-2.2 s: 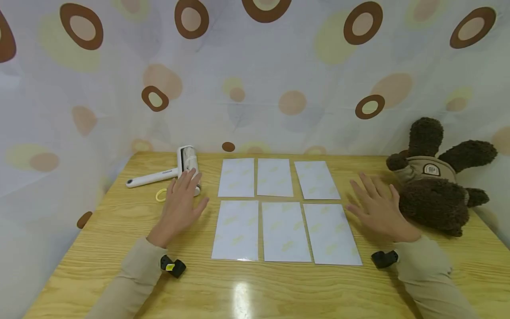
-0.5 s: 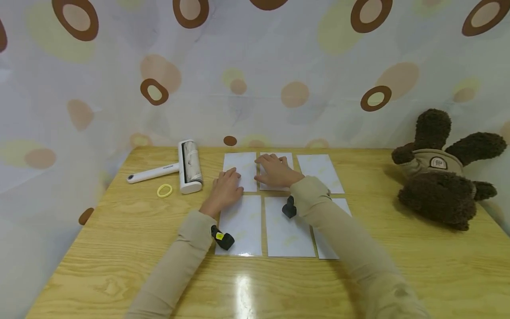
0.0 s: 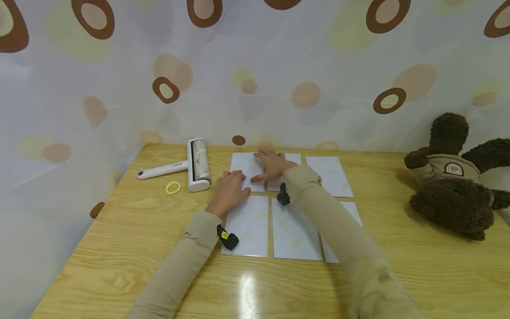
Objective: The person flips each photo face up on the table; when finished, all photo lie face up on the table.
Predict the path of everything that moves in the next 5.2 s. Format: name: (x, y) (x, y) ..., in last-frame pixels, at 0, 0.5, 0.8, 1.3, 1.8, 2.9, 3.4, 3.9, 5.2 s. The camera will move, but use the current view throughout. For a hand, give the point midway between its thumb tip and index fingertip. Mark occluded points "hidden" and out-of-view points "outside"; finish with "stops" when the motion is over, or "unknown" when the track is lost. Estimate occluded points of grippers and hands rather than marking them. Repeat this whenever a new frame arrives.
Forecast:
left hand: (254, 182) (254, 182) (254, 183) (255, 182) (254, 182) (249, 173) (244, 170) (250, 165) (265, 176)

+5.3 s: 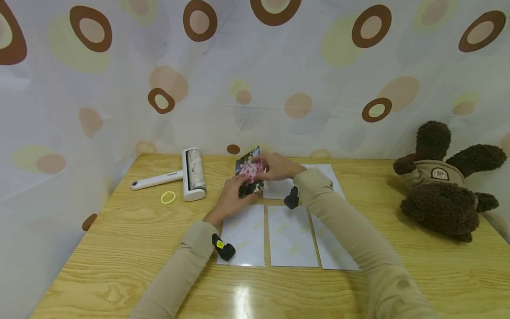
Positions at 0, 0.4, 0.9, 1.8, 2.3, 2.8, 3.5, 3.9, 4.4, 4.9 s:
red desert vehicle photo: (280, 181) (280, 181) (280, 181) (280, 181) (283, 180) (283, 178) (285, 177) (283, 174) (284, 174) (287, 172)
left hand: (259, 185) (256, 189) (253, 190) (253, 190) (253, 190) (253, 185) (268, 179) (275, 176) (281, 167) (293, 170)
right hand: (259, 169) (259, 174) (256, 176) (276, 171) (285, 170) (284, 167) (285, 160) (285, 156) (279, 156) (291, 155)

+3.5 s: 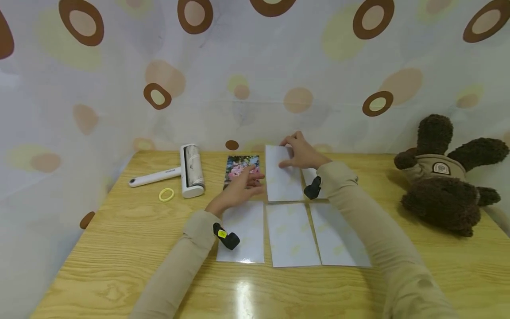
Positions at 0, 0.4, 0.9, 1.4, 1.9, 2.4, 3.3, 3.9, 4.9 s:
left hand: (267, 176) (274, 172) (280, 163) (293, 167) (296, 176) (295, 188) (288, 186) (292, 186) (323, 191)
right hand: (285, 157) (285, 152) (278, 152) (291, 151) (299, 151) (300, 166) (294, 172) (302, 170) (324, 168)

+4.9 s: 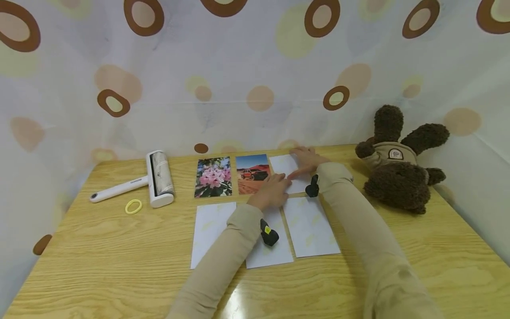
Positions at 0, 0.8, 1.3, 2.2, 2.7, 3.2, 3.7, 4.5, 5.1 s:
pampas grass photo: (293, 173) (299, 171) (299, 171) (305, 174) (303, 172) (297, 173) (293, 173) stops
white-backed photo: (310, 226) (310, 226) (319, 239) stops
left hand: (294, 186) (290, 175) (286, 163) (309, 168) (304, 183) (299, 188) (295, 188) (265, 195) (231, 206)
right hand: (294, 164) (298, 158) (292, 155) (301, 149) (309, 167) (304, 170) (301, 170) (293, 172) (252, 195)

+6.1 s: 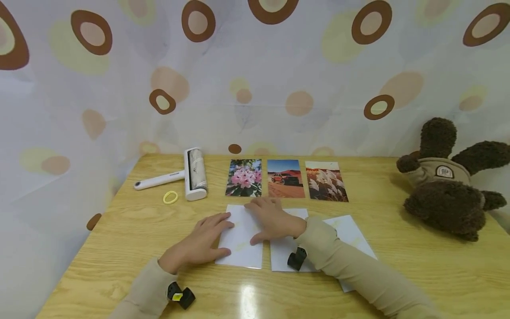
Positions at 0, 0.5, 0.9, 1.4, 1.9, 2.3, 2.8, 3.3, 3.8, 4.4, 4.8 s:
autumn maple leaf photo: (241, 236) (240, 237) (240, 235) (235, 232) (234, 228) (232, 228) (235, 230) stops
left hand: (240, 234) (240, 233) (238, 223) (233, 210) (231, 202) (236, 206) (247, 217) (249, 228) (245, 229) stops
right hand: (253, 220) (252, 219) (251, 217) (244, 218) (240, 217) (237, 212) (244, 211) (252, 215) (253, 219) (253, 220) (261, 214)

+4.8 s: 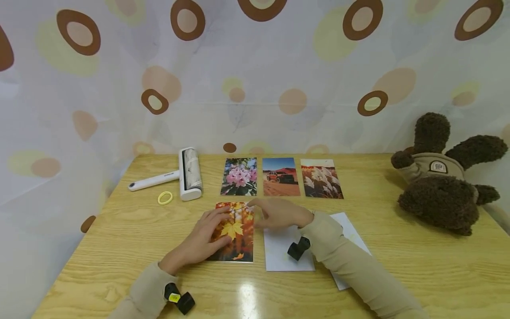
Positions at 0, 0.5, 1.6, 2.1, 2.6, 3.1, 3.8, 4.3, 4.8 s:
potted plant photo: (288, 239) (288, 239) (290, 238) (283, 233) (280, 232) (282, 234) (286, 235) stops
left hand: (239, 225) (267, 233) (282, 234) (275, 215) (277, 206) (287, 215) (291, 227) (290, 239) (284, 237)
right hand: (256, 213) (284, 213) (293, 217) (284, 208) (280, 205) (282, 199) (292, 209) (300, 215) (297, 217)

